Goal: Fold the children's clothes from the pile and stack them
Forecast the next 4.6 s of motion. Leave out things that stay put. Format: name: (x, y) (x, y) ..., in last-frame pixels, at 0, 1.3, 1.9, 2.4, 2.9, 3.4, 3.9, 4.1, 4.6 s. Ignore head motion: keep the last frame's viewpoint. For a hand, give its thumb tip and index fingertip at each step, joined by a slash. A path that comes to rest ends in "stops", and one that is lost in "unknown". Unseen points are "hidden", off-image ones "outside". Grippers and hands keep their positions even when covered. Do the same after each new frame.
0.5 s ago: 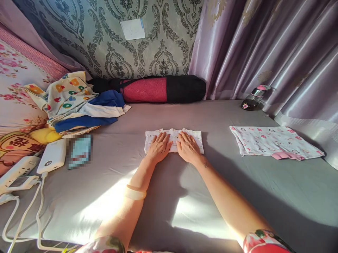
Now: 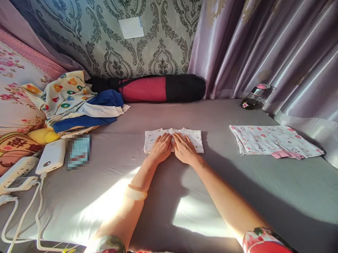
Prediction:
left hand: (170, 143)/(172, 135) (141, 137)/(143, 133) (139, 137)/(141, 133) (138, 137)/(140, 133) (138, 137)/(140, 133) (136, 137)/(138, 133) (140, 134)/(143, 130) (155, 134)/(158, 130) (167, 140)/(168, 134)
right hand: (174, 143)/(173, 134) (165, 140)/(166, 133) (156, 142)/(158, 133) (151, 141)/(154, 132) (149, 141)/(152, 133) (143, 143)/(145, 134) (152, 140)/(153, 131) (168, 138)/(168, 130) (171, 140)/(169, 133)

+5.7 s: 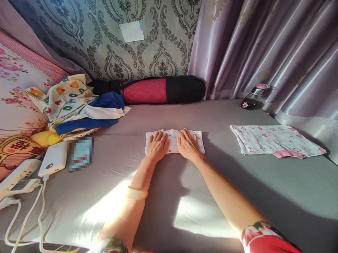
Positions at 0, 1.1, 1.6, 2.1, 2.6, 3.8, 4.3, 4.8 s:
left hand: (168, 140)/(168, 135) (162, 139)/(157, 132) (157, 136)/(158, 134) (157, 138)/(157, 133) (157, 137)/(157, 135) (152, 142)/(159, 140) (157, 146)/(161, 148) (176, 142)/(176, 134)
right hand: (179, 138)/(179, 132) (187, 136)/(191, 130) (191, 135)/(190, 134) (192, 139)/(191, 133) (193, 135)/(194, 135) (204, 142)/(196, 141) (203, 149)/(194, 148) (179, 142)/(178, 133)

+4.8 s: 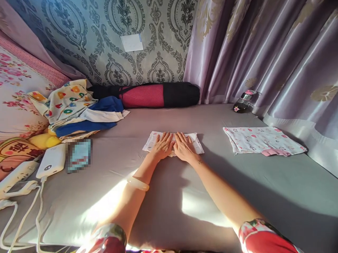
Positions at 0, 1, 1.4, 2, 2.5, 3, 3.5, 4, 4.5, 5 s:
left hand: (173, 143)/(173, 136) (167, 140)/(166, 135) (173, 143)/(172, 135) (172, 143)/(172, 136) (172, 142)/(172, 136) (167, 140)/(166, 135) (166, 138)/(165, 132) (166, 139)/(164, 135) (161, 138)/(158, 133) (158, 137)/(157, 133)

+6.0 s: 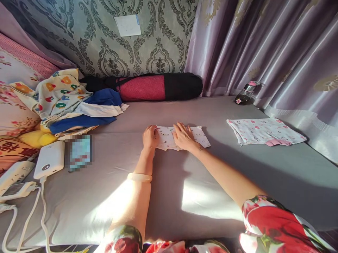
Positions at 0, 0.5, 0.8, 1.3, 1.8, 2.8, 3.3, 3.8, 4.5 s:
left hand: (155, 130)/(157, 127) (154, 130)/(156, 127) (153, 130)/(155, 127) (149, 129)/(152, 126) (147, 129)/(149, 126) (173, 135)/(172, 129) (174, 134)/(173, 129) (172, 135)/(172, 129) (162, 132)/(160, 128)
right hand: (174, 133)/(174, 126) (173, 134)/(173, 128) (166, 134)/(167, 127) (166, 135)/(167, 128) (154, 136)/(155, 127) (181, 135)/(180, 129) (184, 134)/(184, 128) (187, 134)/(189, 128) (191, 133)/(194, 128)

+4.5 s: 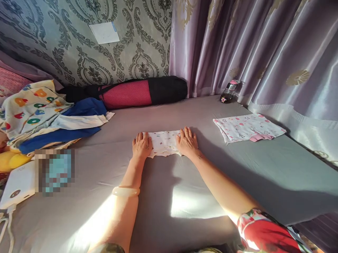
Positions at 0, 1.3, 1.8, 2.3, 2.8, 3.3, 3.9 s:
white child's garment with small print: (165, 143) (170, 147) (185, 142) (242, 130) (266, 125) (272, 124) (257, 124)
left hand: (149, 138)/(147, 133) (149, 142)/(142, 142) unknown
right hand: (178, 136)/(181, 130) (188, 138)/(191, 140) (201, 135)/(202, 136) (252, 124)/(253, 125) (278, 116)/(277, 112) unknown

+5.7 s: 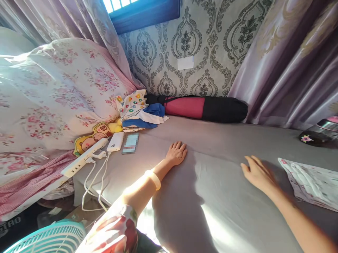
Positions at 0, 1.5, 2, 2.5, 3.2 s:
cream child's shirt with colorful letters: (132, 104) (132, 104) hidden hidden (169, 104)
right hand: (245, 162)/(246, 158) (195, 167)/(194, 160) stops

